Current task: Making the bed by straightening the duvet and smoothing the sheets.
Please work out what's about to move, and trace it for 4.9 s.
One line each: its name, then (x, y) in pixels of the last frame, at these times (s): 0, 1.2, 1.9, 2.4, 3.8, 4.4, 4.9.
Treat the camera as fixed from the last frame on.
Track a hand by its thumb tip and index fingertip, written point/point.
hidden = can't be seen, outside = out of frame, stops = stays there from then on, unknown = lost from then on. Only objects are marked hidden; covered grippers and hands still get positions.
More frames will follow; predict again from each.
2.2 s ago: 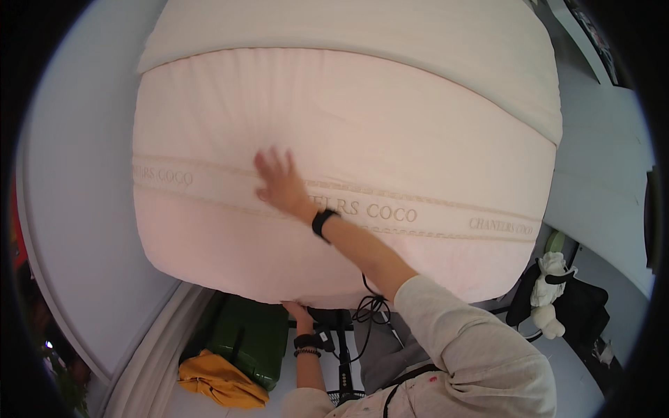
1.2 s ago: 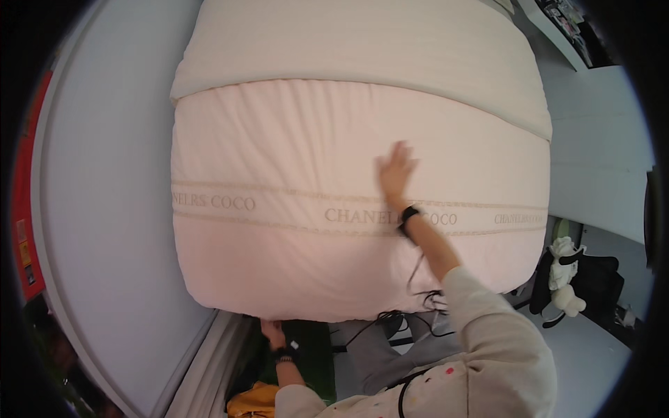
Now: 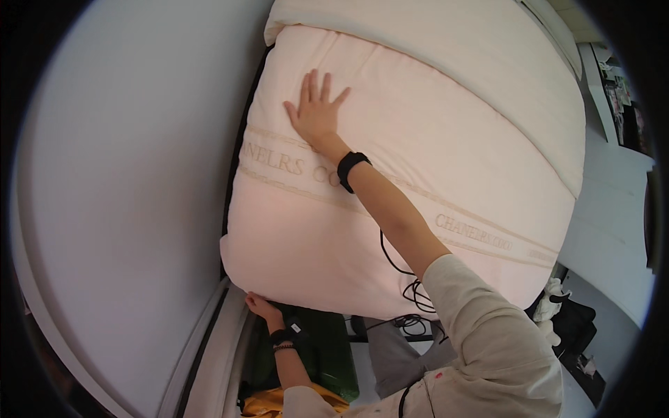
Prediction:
pale pink duvet: (408, 131) (383, 96) (378, 89) (423, 108) (421, 105) (435, 111) (389, 111)
left hand: (250, 292)/(256, 292) (261, 252)/(246, 242) (263, 254)/(248, 243) (260, 250)/(244, 242) (250, 135)/(255, 142) (257, 163)/(263, 170) (233, 235)/(239, 238)
right hand: (292, 100)/(316, 73) (358, 36)/(368, 34) (260, 71)/(273, 64) (244, 254)/(236, 236) (374, 259)/(374, 250) (395, 131)/(405, 107) (299, 50)/(313, 33)

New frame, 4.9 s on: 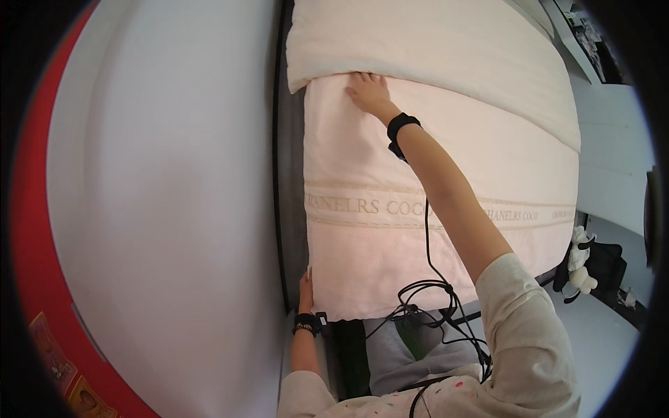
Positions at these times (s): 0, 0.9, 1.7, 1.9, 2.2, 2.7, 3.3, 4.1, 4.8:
pale pink duvet: (439, 136) (461, 122) (473, 120) (470, 126) (477, 124) (457, 131) (488, 152) (500, 151) (550, 167)
left hand: (314, 267)/(317, 268) (329, 282)/(329, 276) (332, 285)/(328, 280) (332, 285)/(328, 279) (336, 282)/(331, 276) (336, 282)/(331, 275) (333, 288)/(330, 285) (297, 280)/(283, 281) (380, 323)/(364, 326)
right hand: (353, 92)/(360, 72) (333, 114)/(335, 101) (393, 112)/(399, 92) (372, 119)/(377, 94) (320, 213)/(316, 194) (462, 123)/(473, 110) (345, 291)/(334, 275) (471, 184)/(476, 162) (460, 307)/(457, 302)

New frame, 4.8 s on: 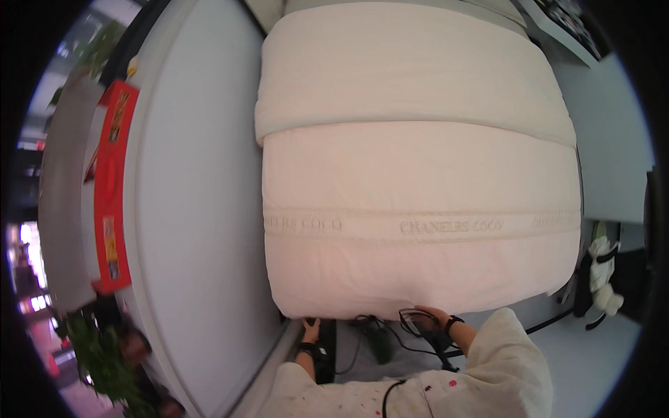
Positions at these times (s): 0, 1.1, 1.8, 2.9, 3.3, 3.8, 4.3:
pale pink duvet: (418, 152) (417, 171) (417, 171) (357, 83) (362, 82) (359, 93) (380, 122)
left hand: (314, 315)/(307, 319) (280, 271)/(285, 269) (275, 195)/(275, 189) (267, 157)/(273, 164) (297, 83)/(292, 76) (273, 129)/(269, 127) (262, 141)/(255, 144)
right hand: (413, 318)/(407, 312) (357, 334)/(360, 334) (341, 306)/(343, 307) (343, 141)/(338, 148) (344, 147)/(341, 159) (332, 142)/(327, 158) (367, 90)/(385, 81)

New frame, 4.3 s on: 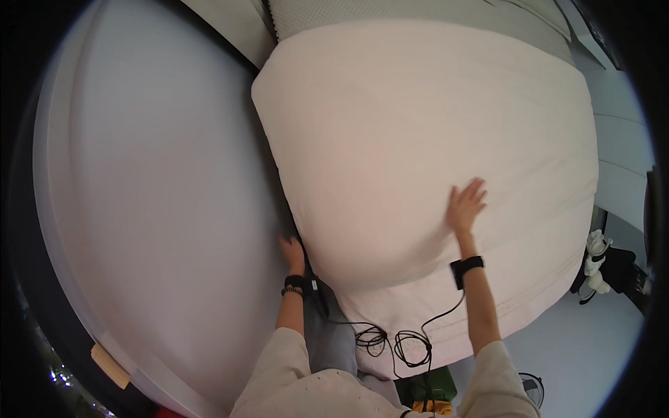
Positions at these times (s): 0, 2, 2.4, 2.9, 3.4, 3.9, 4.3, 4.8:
pale pink duvet: (439, 199) (419, 186) (426, 195) (436, 188) (458, 191) stops
left hand: (290, 235)/(279, 235) (303, 257)/(312, 259) (277, 252)/(280, 250) (351, 233)/(340, 210) (300, 282)/(295, 281) (375, 322)/(370, 311) (410, 358)/(410, 345) (376, 361)/(372, 353)
right hand: (445, 188)/(468, 176) (313, 270)/(310, 249) (394, 228)/(401, 207) (350, 274)/(363, 250) (357, 321)/(359, 315) unknown

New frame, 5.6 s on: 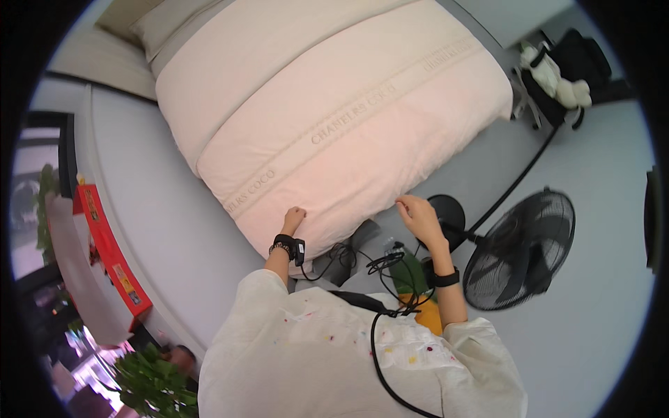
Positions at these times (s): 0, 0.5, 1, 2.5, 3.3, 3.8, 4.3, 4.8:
pale pink duvet: (324, 99) (326, 109) (321, 117) (334, 124) (324, 141) (311, 131) (325, 135) (336, 116)
left hand: (304, 207)/(305, 209) (299, 208)/(309, 206) (289, 264)/(298, 265) (326, 259)/(330, 259) (314, 257)/(323, 260) (265, 223)/(274, 221) (309, 261)/(311, 263) (355, 178)/(360, 182)
right hand: (405, 201)/(403, 196) (353, 182)/(347, 189) (364, 193)/(374, 204) (378, 221)/(377, 225) (370, 220)/(367, 225) (321, 188)/(316, 196) (357, 233)/(357, 237) (377, 160)/(374, 169)

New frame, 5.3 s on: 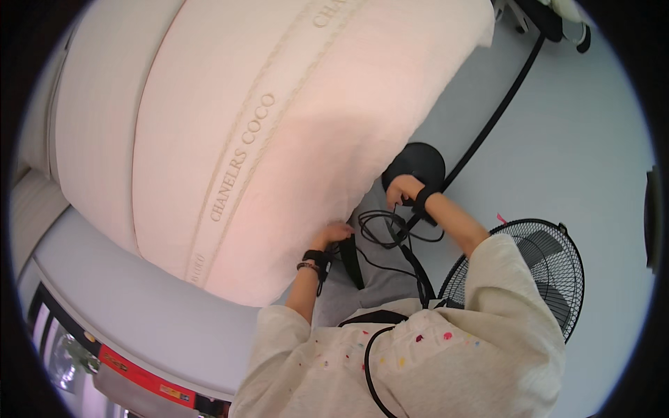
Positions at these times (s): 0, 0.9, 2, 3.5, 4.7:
pale pink duvet: (225, 120) (321, 93) stops
left hand: (348, 233)/(353, 230) (375, 164)/(380, 160) (333, 169)/(341, 164) (450, 119)/(449, 119) (453, 83)/(460, 76)
right hand: (384, 201)/(387, 201) (434, 162)/(436, 164) (474, 60)/(473, 65) (483, 59)/(482, 69) (461, 29)/(464, 40)

